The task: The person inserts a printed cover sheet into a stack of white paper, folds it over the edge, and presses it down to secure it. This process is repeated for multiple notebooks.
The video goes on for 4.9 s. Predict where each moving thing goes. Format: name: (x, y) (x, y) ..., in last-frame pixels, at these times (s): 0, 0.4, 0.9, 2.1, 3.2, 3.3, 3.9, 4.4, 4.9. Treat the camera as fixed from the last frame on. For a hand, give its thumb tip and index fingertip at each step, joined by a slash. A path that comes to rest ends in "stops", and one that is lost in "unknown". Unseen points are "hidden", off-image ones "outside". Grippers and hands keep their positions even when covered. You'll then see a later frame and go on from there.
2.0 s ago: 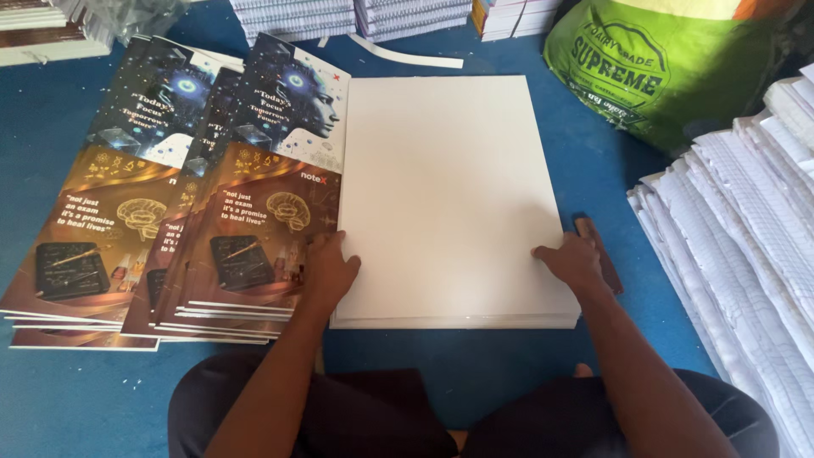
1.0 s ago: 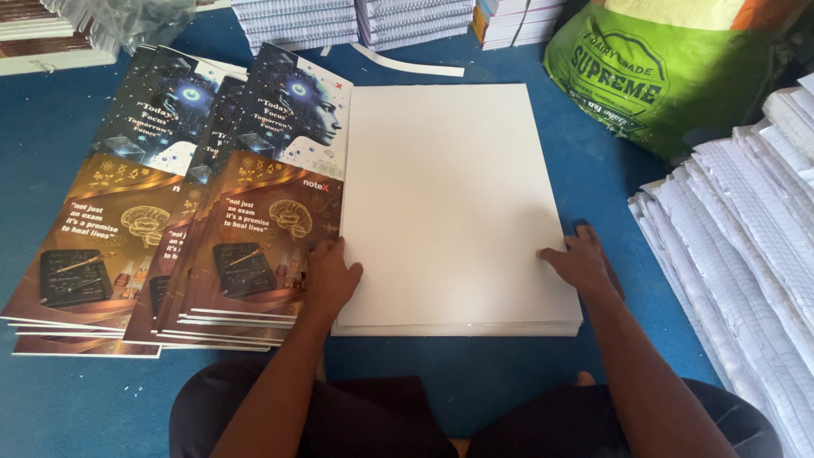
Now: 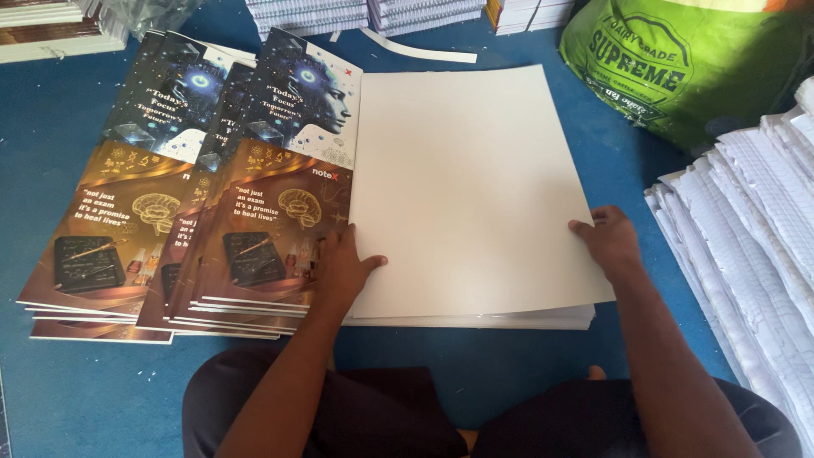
printed notebook cover sheet: (468, 191) (474, 189) (487, 191) (469, 172) (452, 187) (452, 187) (451, 188) (450, 190) (451, 181)
left hand: (387, 262)/(350, 226) (371, 234)/(352, 227) (384, 234)/(377, 215) (411, 216)/(408, 217) (409, 221)/(391, 210) (408, 222)/(391, 212) (398, 220)/(388, 210) (403, 212)/(410, 203) (428, 232)/(415, 200)
right hand: (571, 225)/(593, 217) (588, 222)/(593, 213) (605, 213)/(606, 198) (438, 248)/(437, 210) (449, 202)/(470, 158) (448, 204)/(467, 160) (444, 205)/(465, 161) (444, 206)/(465, 166) (445, 209)/(466, 174)

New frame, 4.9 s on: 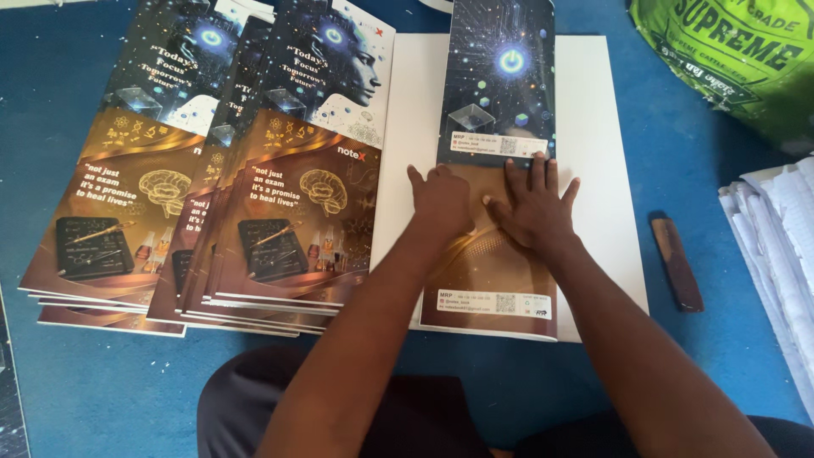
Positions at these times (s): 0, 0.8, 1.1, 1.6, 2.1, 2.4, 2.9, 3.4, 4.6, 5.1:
brown wooden creasing stick: (675, 263) (675, 263) (678, 269) (669, 235) (549, 209) (555, 183) (555, 123) (560, 72) (553, 88) (550, 143)
left hand: (466, 227)/(452, 187) (468, 229)/(480, 172) (471, 231)/(481, 172) (467, 233)/(481, 174) (468, 230)/(480, 174) (469, 231)/(481, 175) (469, 228)/(480, 172) (470, 228)/(482, 171) (473, 229)/(482, 168) (471, 226)/(477, 166)
right hand: (487, 201)/(513, 160) (546, 198)/(546, 170) (651, 224)/(650, 197) (661, 242)/(677, 241) (561, 220)/(544, 191) (569, 201)/(556, 171) (565, 144)/(557, 113) (571, 94)/(569, 63) (565, 106)/(555, 79) (565, 159)/(551, 131)

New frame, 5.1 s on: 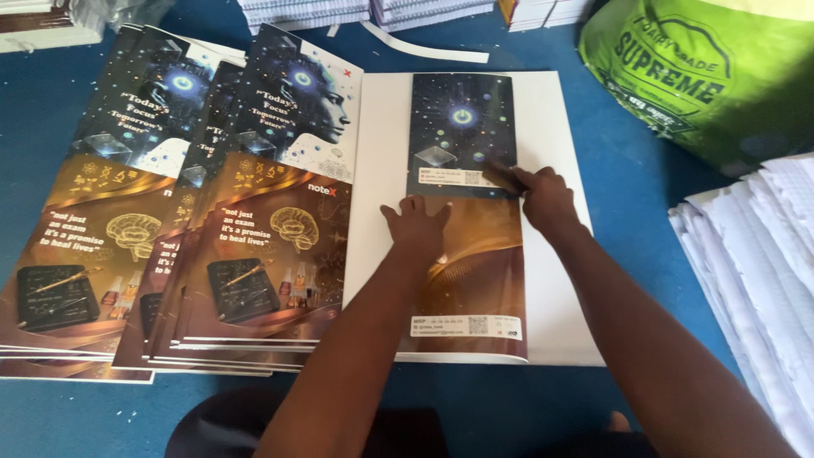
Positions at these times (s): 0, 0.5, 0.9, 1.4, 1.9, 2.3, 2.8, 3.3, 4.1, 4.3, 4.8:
printed notebook cover sheet: (466, 206) (463, 206) (465, 204) (465, 197) (462, 198) (464, 200) (463, 198) (465, 196) (468, 204) (470, 204) (456, 189)
brown wooden creasing stick: (513, 182) (515, 226) (514, 233) (518, 225) (526, 277) (529, 325) (556, 348) (670, 322) (676, 333) stops
left hand: (444, 261)/(447, 203) (442, 262)/(446, 204) (444, 258)/(448, 202) (447, 254)/(448, 197) (444, 250)/(446, 195) (444, 252)/(445, 196) (446, 252)/(445, 197) (447, 249)/(446, 196) (490, 270)/(471, 254) (533, 263)/(487, 237) (502, 222)/(476, 197)
right hand: (530, 194)/(514, 169) (530, 237)/(515, 212) (535, 241)/(517, 216) (535, 232)/(520, 210) (540, 281)/(517, 260) (545, 328)/(515, 307) (572, 340)/(554, 334) (668, 307)/(674, 317) (526, 300)/(533, 271) (518, 300)/(513, 272) (521, 307)/(512, 272)

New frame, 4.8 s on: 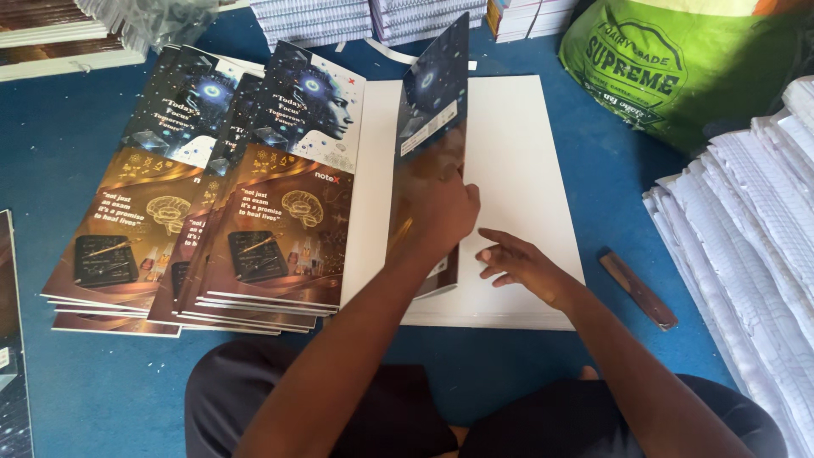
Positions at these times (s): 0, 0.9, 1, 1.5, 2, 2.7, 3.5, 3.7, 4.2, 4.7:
printed notebook cover sheet: (430, 159) (299, 160) (301, 161) (293, 166) (288, 168) (290, 166) (290, 169) (280, 162) (180, 140) (151, 150)
bunch of folded printed covers: (290, 172) hidden hidden hidden hidden hidden (276, 311) (271, 311) (259, 145) (240, 147)
left hand: (468, 185)/(448, 166) (263, 177)/(253, 155) (254, 186)/(246, 163) (276, 213)/(220, 186) (265, 222)/(212, 199) (275, 216)/(209, 200) (263, 219)/(212, 209) (251, 211)/(217, 203) (144, 188)/(120, 191) (117, 202)/(82, 206)
right hand: (484, 253)/(483, 234) (482, 273)/(493, 250) (483, 273)/(493, 251) (483, 271)/(491, 251) (489, 265)/(493, 248) (545, 253)/(578, 242) (541, 258)/(576, 246) (539, 259)/(575, 243) (541, 260)/(580, 240) (547, 262)/(586, 241)

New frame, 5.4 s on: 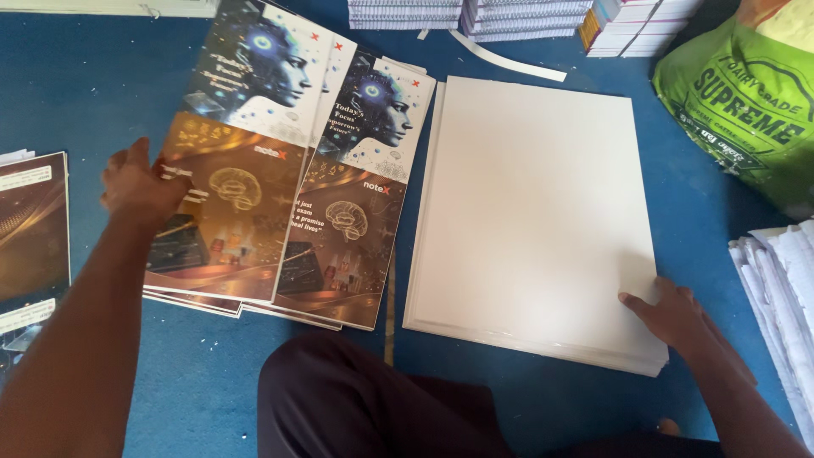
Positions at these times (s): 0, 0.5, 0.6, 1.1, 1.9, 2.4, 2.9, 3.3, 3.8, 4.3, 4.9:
printed notebook cover sheet: (239, 146) (312, 183) (321, 187) (334, 193) (355, 181) stops
printed notebook cover sheet: (538, 214) (538, 214) (538, 214) (538, 214) (538, 214) (541, 214) (558, 215) (558, 211) (568, 220) (569, 224) (567, 209)
bunch of folded printed covers: (318, 114) (241, 138) stops
left hand: (189, 186)/(150, 142) (253, 202)/(251, 170) (283, 205)/(284, 188) (349, 228)/(310, 196) (405, 225)/(377, 196) (454, 273)/(439, 240) (453, 259)/(424, 234) (437, 241)/(434, 237) (449, 259)/(441, 235) (446, 258)/(439, 229) (443, 261)/(447, 235)
right hand: (622, 299)/(661, 283) (621, 297)/(656, 285) (621, 297)/(655, 284) (620, 296)/(653, 285) (622, 293)/(654, 291) (624, 290)/(652, 289) (668, 286)/(682, 275) (685, 284)/(687, 272) (705, 287)/(706, 290) (702, 279)/(699, 278) (678, 282)/(677, 268)

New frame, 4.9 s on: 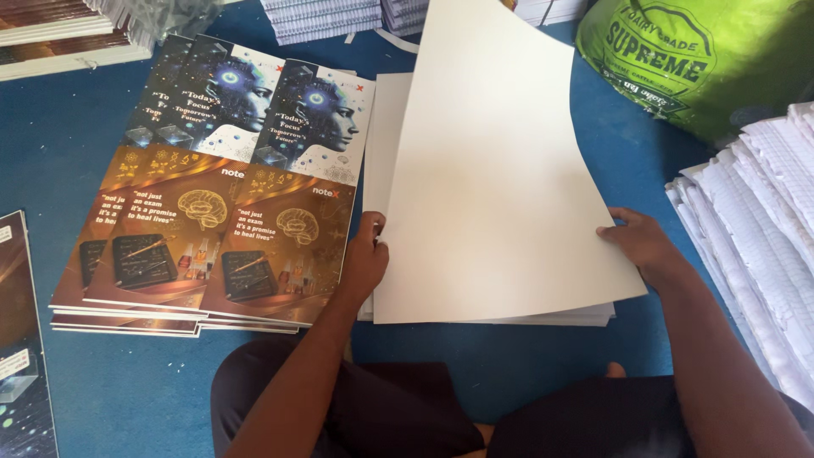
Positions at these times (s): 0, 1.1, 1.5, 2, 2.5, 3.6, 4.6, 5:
printed notebook cover sheet: (493, 178) (536, 180) (510, 185) (506, 166) (503, 168) (504, 174) (500, 181) (498, 182)
left hand: (380, 246)/(381, 222) (432, 214)/(423, 195) (439, 216)/(430, 194) (439, 214)/(440, 195) (472, 207)/(440, 211) (463, 208)/(443, 203) (447, 208)/(444, 203) (452, 198)/(452, 188)
right hand: (599, 229)/(603, 217) (641, 176)/(632, 155) (525, 199)/(542, 160) (488, 227)/(475, 205) (492, 229)/(478, 216) (492, 186)/(509, 148) (484, 192)/(504, 154) (480, 193)/(503, 152)

